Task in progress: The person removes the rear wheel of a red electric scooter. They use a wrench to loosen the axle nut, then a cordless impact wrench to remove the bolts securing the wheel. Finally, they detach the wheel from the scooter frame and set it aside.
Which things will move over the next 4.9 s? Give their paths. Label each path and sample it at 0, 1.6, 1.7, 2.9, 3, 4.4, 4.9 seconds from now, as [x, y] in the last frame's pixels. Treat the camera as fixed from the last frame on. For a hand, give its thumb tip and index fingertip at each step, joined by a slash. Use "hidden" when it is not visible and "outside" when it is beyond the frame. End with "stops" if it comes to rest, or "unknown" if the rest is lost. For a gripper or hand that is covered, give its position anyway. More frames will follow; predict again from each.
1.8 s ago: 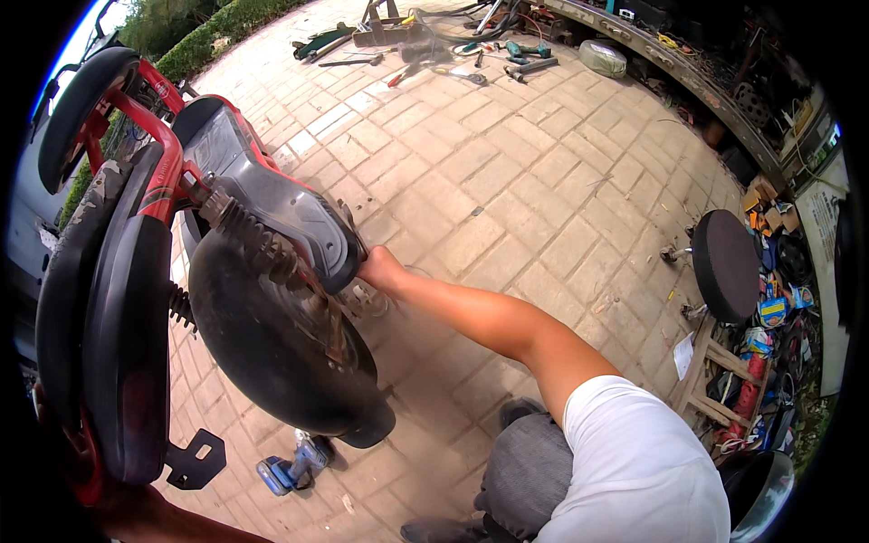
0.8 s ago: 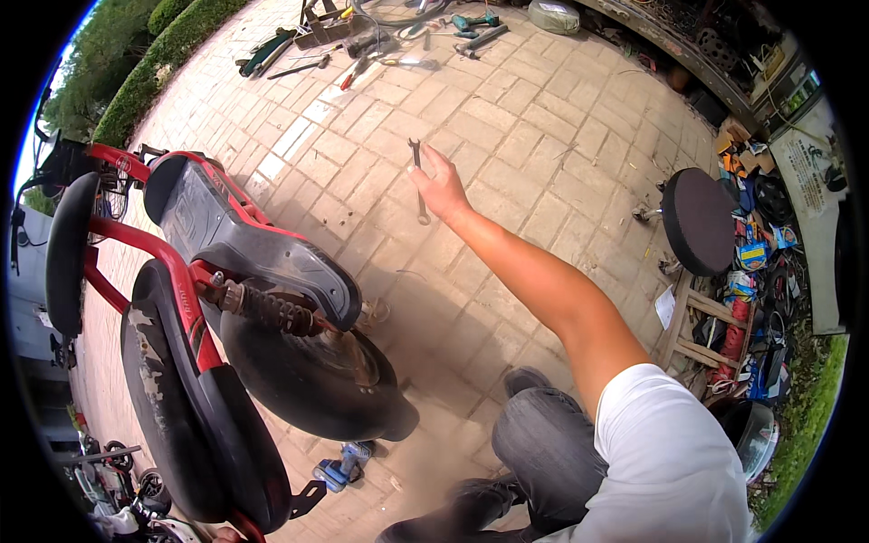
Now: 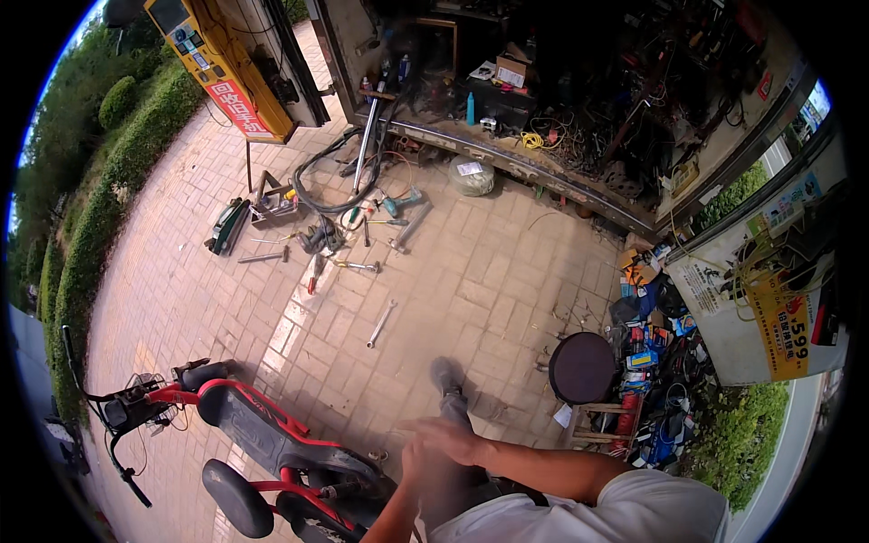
left hand: [414, 432]/[421, 426] [447, 102]/[447, 104] [453, 95]/[452, 97] [466, 80]/[468, 82] [464, 81]/[466, 82] [492, 51]/[487, 55] [481, 64]/[480, 68]
right hand: [422, 429]/[410, 428] [508, 14]/[518, 13] stops

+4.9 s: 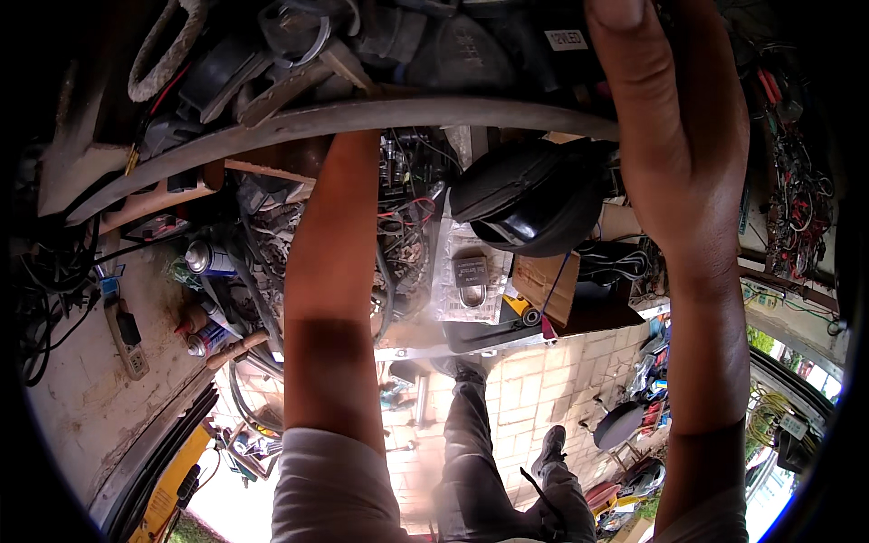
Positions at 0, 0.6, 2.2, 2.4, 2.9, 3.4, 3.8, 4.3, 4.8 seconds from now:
large deep steel socket: hidden hidden [451, 527] [509, 540] outside outside outside outside [515, 528]
slim deep chrome socket: hidden hidden [454, 519] [511, 536] outside outside outside outside [517, 531]
left hand: [373, 73]/[373, 76] [438, 166]/[433, 158] [462, 531]/[453, 527] [520, 541]/[512, 537] outside outside outside outside [516, 521]/[509, 520]
right hand: [656, 27]/outside [655, 7]/outside [496, 217]/[519, 141] [509, 482]/[505, 470] outside outside outside outside [512, 529]/[512, 526]

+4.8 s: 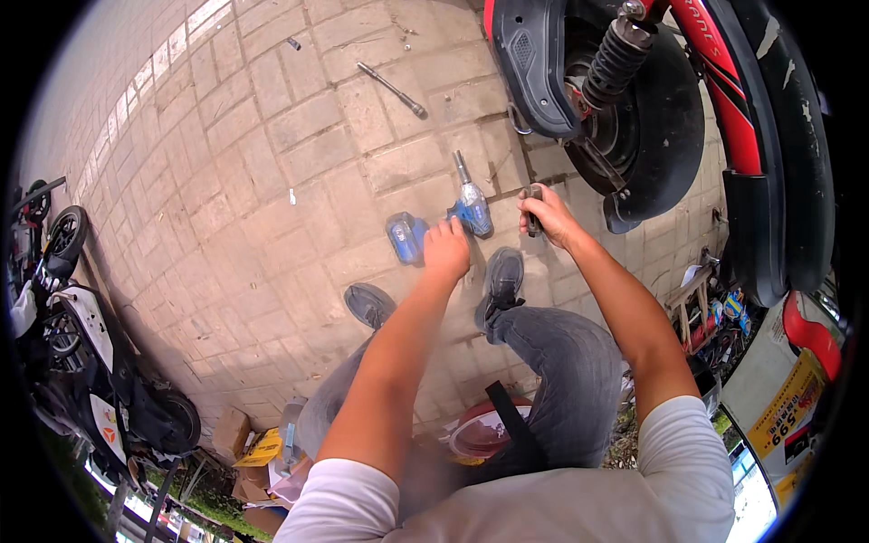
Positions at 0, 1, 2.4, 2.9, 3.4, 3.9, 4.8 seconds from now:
blue cordless impact wrench: [441, 227] [373, 289] [421, 236] [477, 198] [502, 190] [515, 195] [532, 202]
large deep steel socket: [535, 208] [441, 229] [464, 183] [512, 127] [518, 116] [514, 114] [522, 117]
slim deep chrome socket: [532, 217] [428, 230] [372, 129] stops
left hand: [456, 243]/[453, 216] [370, 315]/[369, 295] [410, 257]/[410, 241] [456, 183]/[466, 166] [473, 162]/[482, 144] [478, 158]/[488, 145] [479, 156]/[484, 150]
right hand: [520, 200]/[521, 200] [442, 231]/[429, 224] [452, 162]/[456, 182] [508, 132]/[502, 127] [524, 116]/[527, 112] [523, 112]/[522, 110] [526, 131]/[514, 126]

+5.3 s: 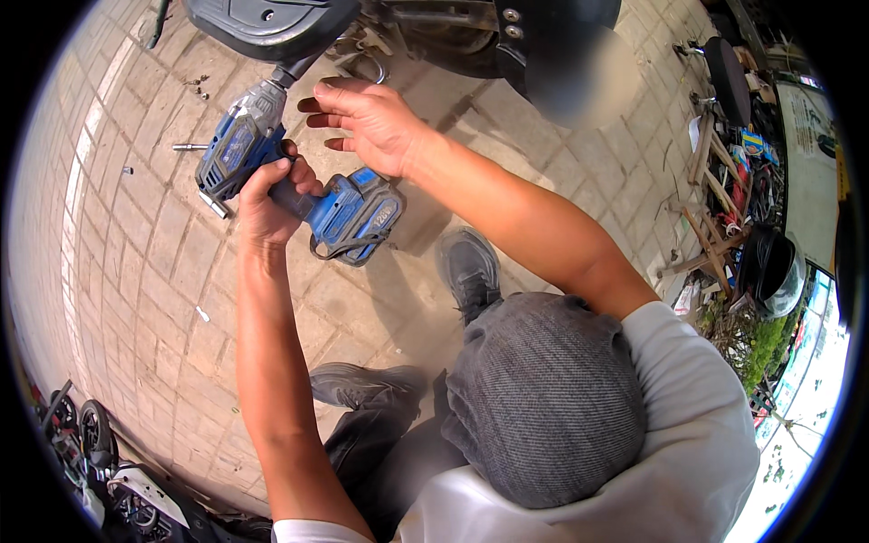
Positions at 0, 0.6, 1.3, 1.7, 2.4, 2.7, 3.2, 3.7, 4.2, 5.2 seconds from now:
blue cordless impact wrench: [285, 183] [270, 201] [233, 293] [282, 328] stops
large deep steel socket: [300, 65] [300, 66] [240, 198] [232, 216] stops
slotted metal axle plate: hidden hidden hidden hidden hidden hidden hidden hidden [226, 136] [222, 171]
thin coil spring: hidden hidden hidden hidden [367, 141] [367, 141] [367, 141] [367, 141] [337, 130] [251, 146]
small metal barrel nut: hidden hidden [349, 201] [349, 201] [349, 201] [349, 201] [349, 201] [349, 201] [349, 201] [249, 189]
left hand: [282, 162]/[296, 144] [281, 167]/[299, 144] [246, 267]/[257, 248] [219, 295]/[224, 297] [354, 39]/[334, 28] [366, 28]/[347, 15] [361, 41]/[348, 15] [357, 41]/[341, 8] [243, 136]/[212, 135] [231, 220]/[219, 215]
right hand: [319, 85]/[311, 93] [331, 104]/[326, 108] [334, 144]/[332, 144] [321, 82]/[317, 71] [378, 83]/[386, 63] [411, 98]/[414, 79] [408, 101]/[414, 83] [389, 137]/[396, 116] [345, 144]/[342, 113] [305, 187]/[302, 169]

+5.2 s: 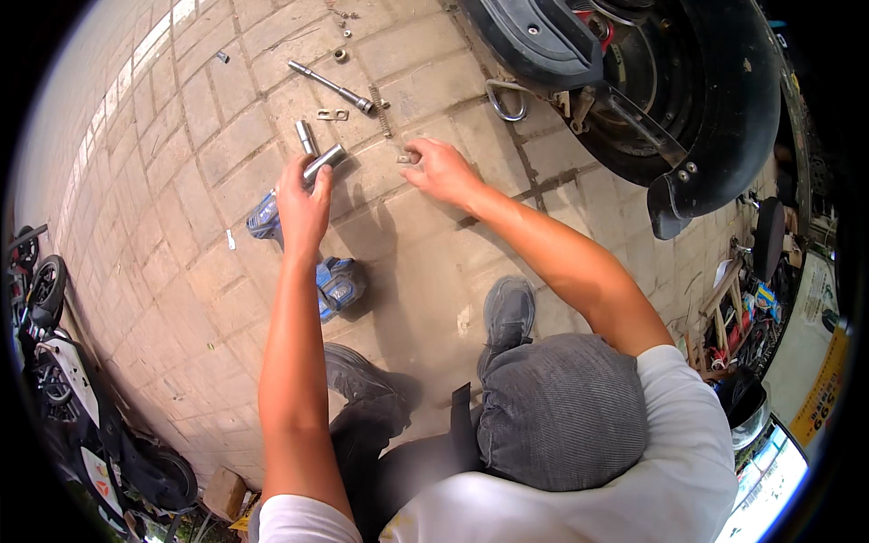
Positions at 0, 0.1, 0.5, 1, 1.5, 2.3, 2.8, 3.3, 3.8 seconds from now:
scooter rear wheel: [638, 95] [638, 95] [638, 95] [638, 95] [638, 95] [626, 142] [647, 171] [635, 170] [628, 172]
small metal barrel nut: [405, 159] [380, 131] [380, 131] [380, 131] [380, 131] hidden hidden hidden hidden
left hand: [326, 167]/[311, 155] [345, 170]/[334, 151] [414, 158]/[411, 147] [653, 190]/[642, 178] [650, 220]/[627, 179] [636, 215]/[641, 204] [635, 217]/[640, 201] [637, 212]/[646, 201] [776, 296]/[744, 236]
right hand: [409, 176]/[412, 157] [393, 160]/[397, 142] [489, 186]/[481, 172] [685, 224]/[667, 210] [710, 236]/[691, 222] [617, 169]/[630, 137] [638, 207]/[664, 186] [637, 217]/[674, 189] [628, 225]/[668, 189]

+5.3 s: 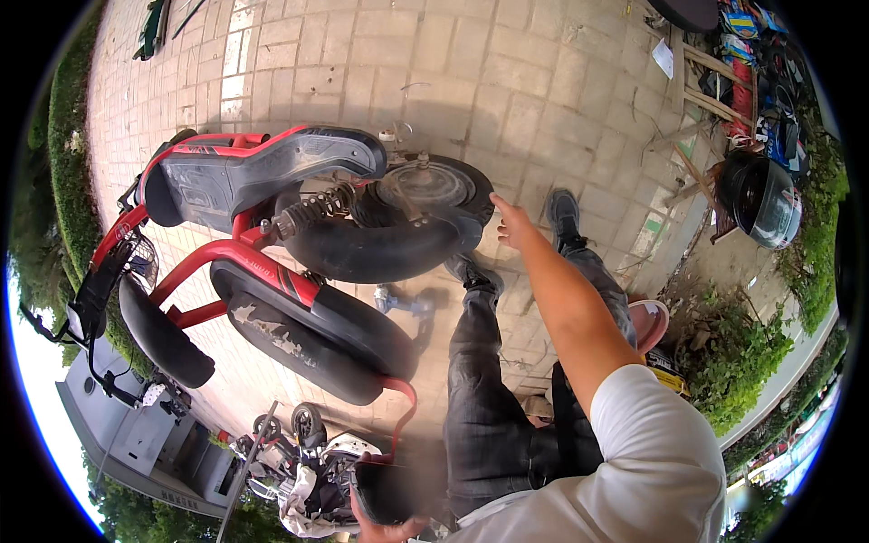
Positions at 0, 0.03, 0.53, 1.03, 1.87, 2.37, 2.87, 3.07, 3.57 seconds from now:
red electric scooter: [258, 238] [257, 234] [277, 229] [264, 247] [268, 246] [268, 249] [276, 243] [277, 231] [216, 335]
scooter rear wheel: [432, 194] [432, 194] [437, 186] [438, 185] [439, 185] [442, 179] [443, 181] [440, 179] [304, 297]
left hand: [424, 509]/[396, 471] [421, 508]/[405, 476] [415, 517]/[416, 503] [390, 512]/[400, 517] [386, 502]/[391, 504] [400, 512]/[393, 511] [418, 507]/[405, 503] [414, 487]/[406, 492] [473, 483]/[379, 432]
right hand: [492, 195]/[502, 209] [490, 193]/[498, 209] [487, 192]/[482, 203] [491, 175]/[479, 185] [493, 197]/[484, 200] [494, 188]/[487, 192] [494, 192]/[489, 194] [498, 185]/[486, 197] [493, 499]/[448, 408]

